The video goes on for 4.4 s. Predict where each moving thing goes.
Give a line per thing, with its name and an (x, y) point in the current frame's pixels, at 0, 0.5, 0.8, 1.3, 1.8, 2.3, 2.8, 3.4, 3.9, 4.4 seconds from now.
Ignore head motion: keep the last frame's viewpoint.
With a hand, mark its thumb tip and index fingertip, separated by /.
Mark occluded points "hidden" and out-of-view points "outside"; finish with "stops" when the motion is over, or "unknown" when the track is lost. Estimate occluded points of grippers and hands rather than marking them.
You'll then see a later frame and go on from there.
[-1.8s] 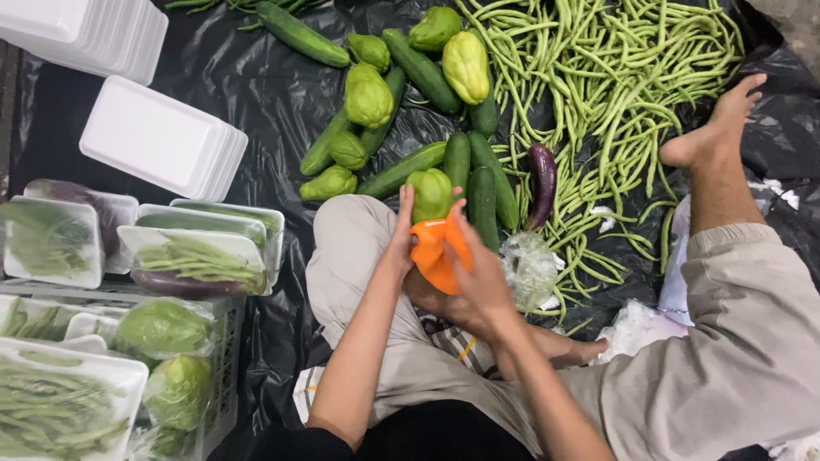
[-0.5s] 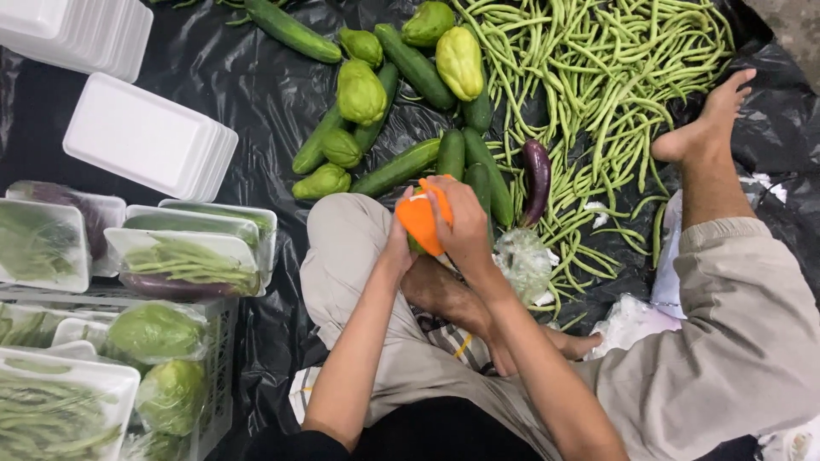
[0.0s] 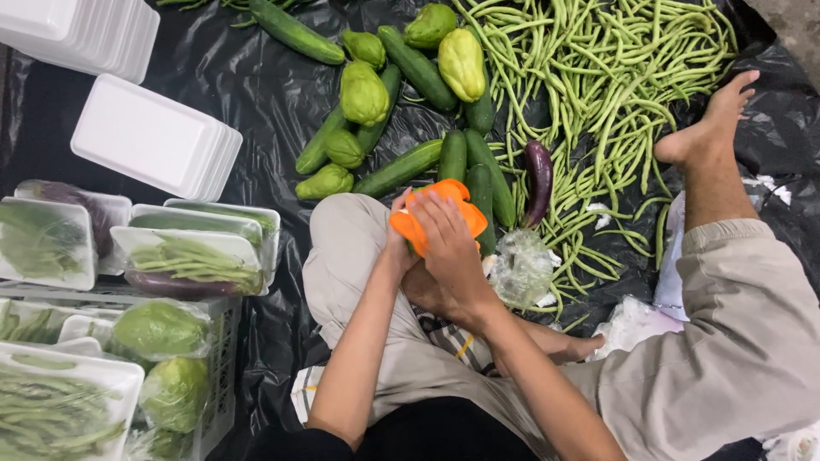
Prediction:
green chayote: (423, 221) (432, 197) (419, 222) (418, 202) (434, 202) (416, 233) (417, 219) (418, 202) (468, 216) (520, 230)
orange cloth: (437, 215) (438, 249) (434, 196) (445, 219) (433, 247) (415, 188) (420, 197) (471, 230) (439, 210) (480, 244)
left hand: (405, 192)/(426, 197) (408, 188)/(432, 184) (396, 187)/(424, 183) (396, 185)/(424, 188) (405, 189)/(424, 177) (397, 190)/(424, 182) (396, 187)/(433, 182) (390, 188)/(429, 178) (414, 199)/(438, 184) (449, 239)/(458, 229)
right hand: (426, 224)/(412, 201) (463, 246)/(438, 225) (443, 182)/(443, 174) (413, 225)/(416, 220) (421, 243)/(430, 232) (399, 207)/(398, 177) (417, 219)/(395, 207) (502, 224)/(477, 223) (424, 222)/(456, 176) (534, 227)/(507, 214)

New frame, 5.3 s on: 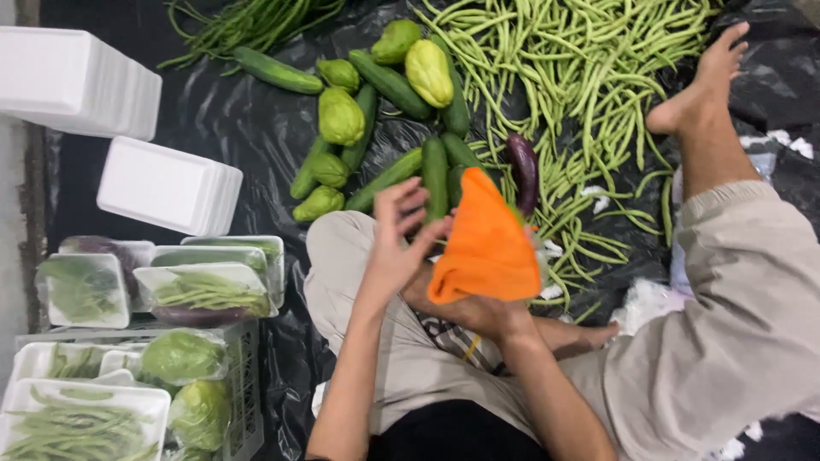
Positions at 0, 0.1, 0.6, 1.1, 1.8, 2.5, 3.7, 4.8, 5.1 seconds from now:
green chayote: (515, 216) (528, 220) (429, 235) (428, 223) (515, 220) (464, 258) (423, 249) (409, 223) (421, 235)
orange cloth: (486, 248) (498, 251) (425, 259) (420, 251) (470, 240) (397, 208) (403, 224) (400, 226) (399, 229)
left hand: (451, 235)/(442, 206) (461, 244)/(453, 212) (415, 222)/(432, 217) (409, 226)/(422, 219) (428, 227)/(444, 225) (420, 227)/(433, 220) (404, 213)/(385, 183) (386, 207)/(377, 197) (385, 207)/(404, 196)
right hand: (486, 240)/(456, 223) (478, 240)/(454, 222) (453, 236)/(447, 224) (420, 265)/(444, 210) (477, 257)/(492, 217) (455, 283)/(468, 237) (406, 276)/(419, 223) (417, 255)/(419, 212) (450, 222)/(453, 210)

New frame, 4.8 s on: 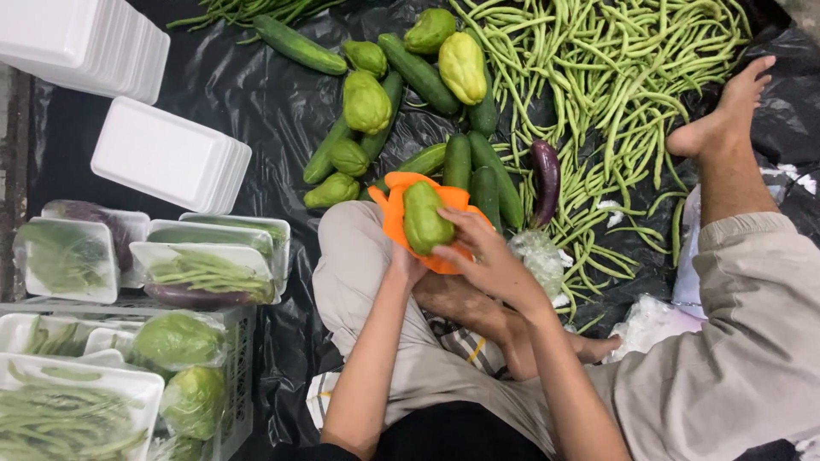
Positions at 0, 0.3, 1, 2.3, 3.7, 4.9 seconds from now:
green chayote: (425, 218) (432, 230) (448, 228) (456, 297) (434, 251) (454, 252)
orange cloth: (413, 220) (410, 223) (420, 215) (435, 210) (439, 241) (459, 232)
left hand: (401, 199)/(389, 187) (399, 199)/(418, 189) (404, 208)/(425, 194) (393, 207)/(440, 200) (368, 243)/(403, 236) (437, 225)/(459, 223)
right hand: (437, 252)/(440, 208) (467, 221)/(468, 208) (473, 181)/(474, 191) (446, 323)/(448, 257) (452, 198)/(457, 207) (479, 211)/(471, 207)

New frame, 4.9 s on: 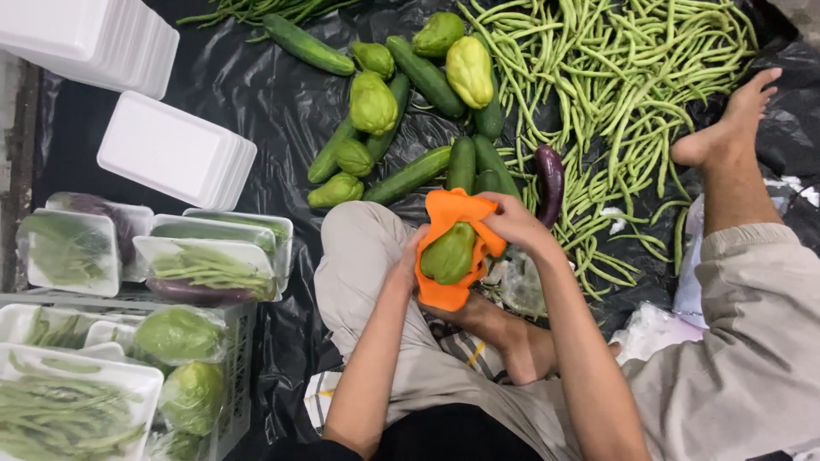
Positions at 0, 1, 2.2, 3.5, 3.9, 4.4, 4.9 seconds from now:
green chayote: (448, 254) (440, 253) (430, 246) (443, 220) (446, 219) hidden hidden
orange cloth: (454, 234) (431, 243) (432, 229) (434, 207) (439, 204) (442, 207) (454, 209)
left hand: (432, 227)/(454, 225) (422, 219)/(446, 215) (409, 223)/(428, 216) (423, 210)/(440, 211) (422, 214)/(441, 209) (406, 219)/(430, 214) (411, 213)/(441, 210)
right hand: (474, 214)/(466, 210) (431, 206)/(431, 207) (441, 282)/(441, 278) (419, 323)/(430, 268) (479, 242)/(471, 232) (410, 247)/(420, 211) (407, 225)/(412, 224)

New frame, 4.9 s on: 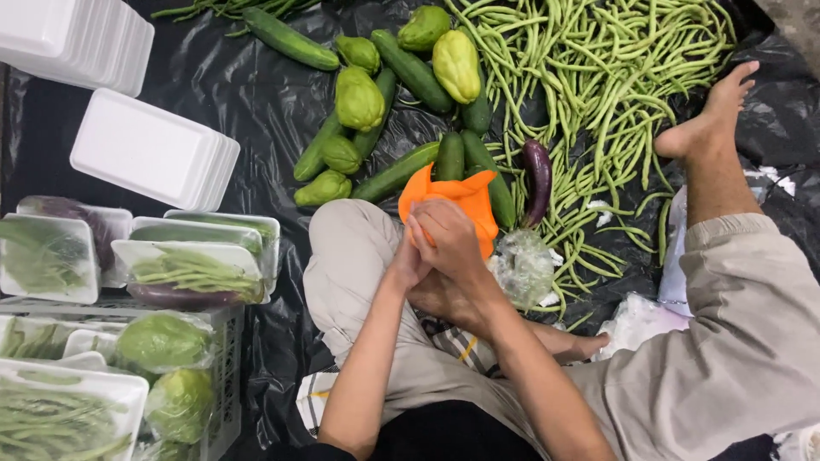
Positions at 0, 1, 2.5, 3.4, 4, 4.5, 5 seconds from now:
green chayote: hidden (428, 232) (481, 234) (451, 212) (450, 218) (469, 226) (496, 238)
orange cloth: (452, 204) (447, 232) (453, 226) (420, 226) (432, 222) (481, 228) (469, 202)
left hand: (408, 209)/(438, 205) (418, 207)/(445, 208) (418, 204)/(445, 205) (410, 209)/(444, 207) (444, 234)/(441, 218) (484, 239)/(476, 214) (474, 225)/(473, 192)
right hand: (407, 220)/(413, 218) (431, 196)/(432, 205) (463, 243)/(485, 216) (446, 237)/(468, 198) (491, 219)/(487, 202) (492, 225)/(460, 217) (497, 237)/(510, 206)

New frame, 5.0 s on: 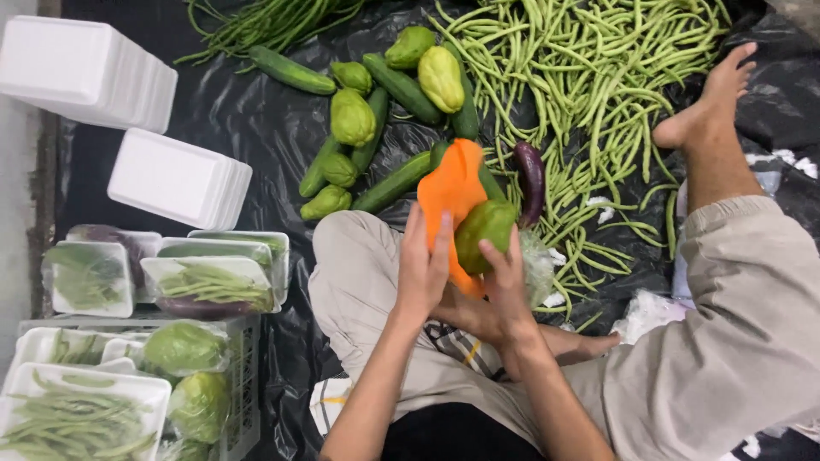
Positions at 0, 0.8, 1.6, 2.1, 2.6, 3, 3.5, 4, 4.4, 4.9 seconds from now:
green chayote: (484, 236) (455, 249) (449, 254) (446, 256) (459, 276) (466, 269) (471, 262) (477, 239) (471, 238) (464, 236)
orange cloth: (451, 202) (456, 224) (433, 235) (434, 240) (460, 266) (467, 266) (479, 215) (445, 230) (475, 227) (475, 233)
left hand: (449, 222)/(451, 192) (445, 231)/(444, 212) (423, 226)/(450, 218) (440, 228)/(440, 217) (449, 243)/(459, 230) (460, 251)/(467, 225) (466, 256)/(448, 235) (422, 236)/(425, 227) (490, 265)/(489, 220) (453, 223)/(463, 192)
right hand: (483, 235)/(498, 204) (481, 233)/(457, 217) (433, 271)/(422, 268) (434, 263)/(454, 221) (466, 252)/(462, 251) (475, 246)/(465, 251) (480, 251)/(489, 225) (498, 250)/(463, 241) (489, 246)/(476, 224) (444, 264)/(476, 211)

